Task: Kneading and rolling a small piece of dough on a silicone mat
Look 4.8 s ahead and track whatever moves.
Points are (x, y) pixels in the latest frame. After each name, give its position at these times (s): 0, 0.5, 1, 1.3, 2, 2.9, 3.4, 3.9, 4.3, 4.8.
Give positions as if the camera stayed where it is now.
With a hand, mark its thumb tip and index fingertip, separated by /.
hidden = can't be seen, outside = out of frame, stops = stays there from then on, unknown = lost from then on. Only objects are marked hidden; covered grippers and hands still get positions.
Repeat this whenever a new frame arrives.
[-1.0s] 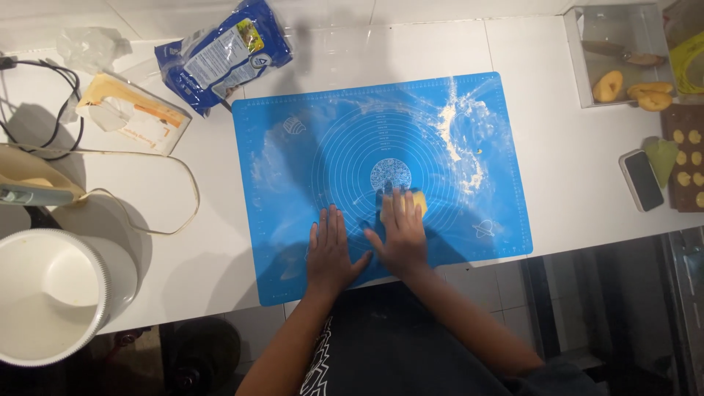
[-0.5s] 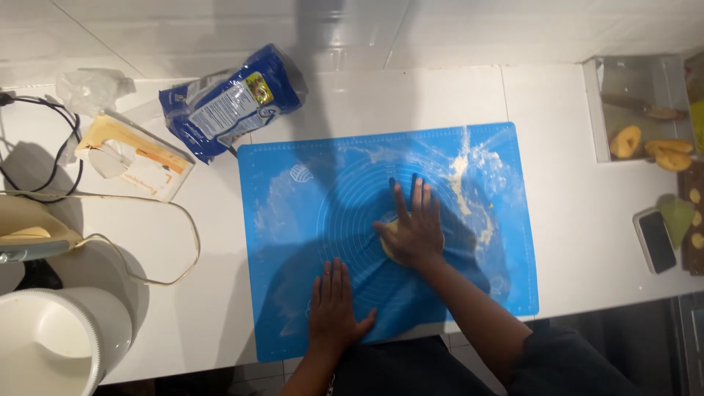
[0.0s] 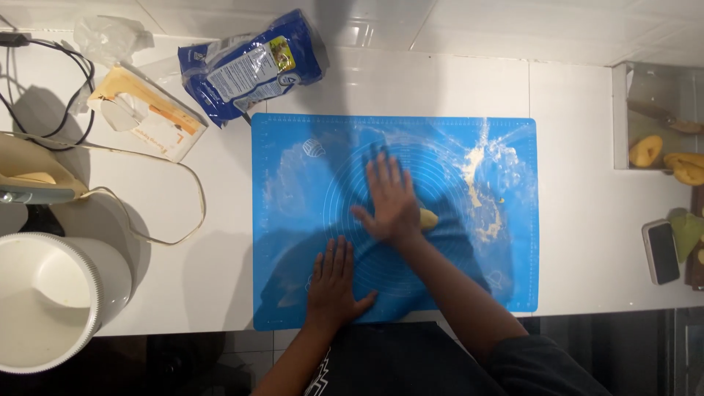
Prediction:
yellow dough ball: (416, 220) (420, 210) (412, 226) (391, 156) (402, 217) (387, 160) (461, 194) (447, 206) (435, 210) (435, 210)
left hand: (377, 291)/(349, 243) (375, 294)/(351, 245) (377, 290)/(351, 240) (376, 288)/(347, 240) (374, 294)/(348, 244) (375, 291)/(346, 240) (375, 294)/(355, 246) (387, 308)/(383, 294) (331, 300)/(314, 293) (273, 301)/(272, 298)
right hand: (359, 198)/(379, 156) (409, 207)/(428, 166) (373, 208)/(402, 171) (380, 92)/(414, 66) (396, 187)/(407, 165) (383, 93)/(408, 71) (463, 183)/(470, 182) (436, 189)/(464, 163) (508, 265)/(548, 266) (562, 282)/(568, 289)

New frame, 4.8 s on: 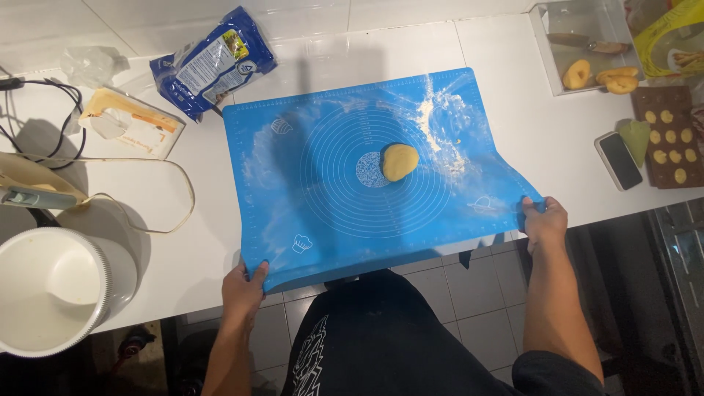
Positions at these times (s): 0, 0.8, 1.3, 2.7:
yellow dough ball: (399, 162) (399, 162) (405, 173) (385, 179)
left hand: (266, 262)/(266, 264) (342, 193)/(331, 187) (402, 167)/(402, 157) (374, 148)/(392, 151)
right hand: (526, 196)/(533, 203) (403, 143)/(418, 116) (412, 163)/(415, 135) (377, 176)/(384, 160)

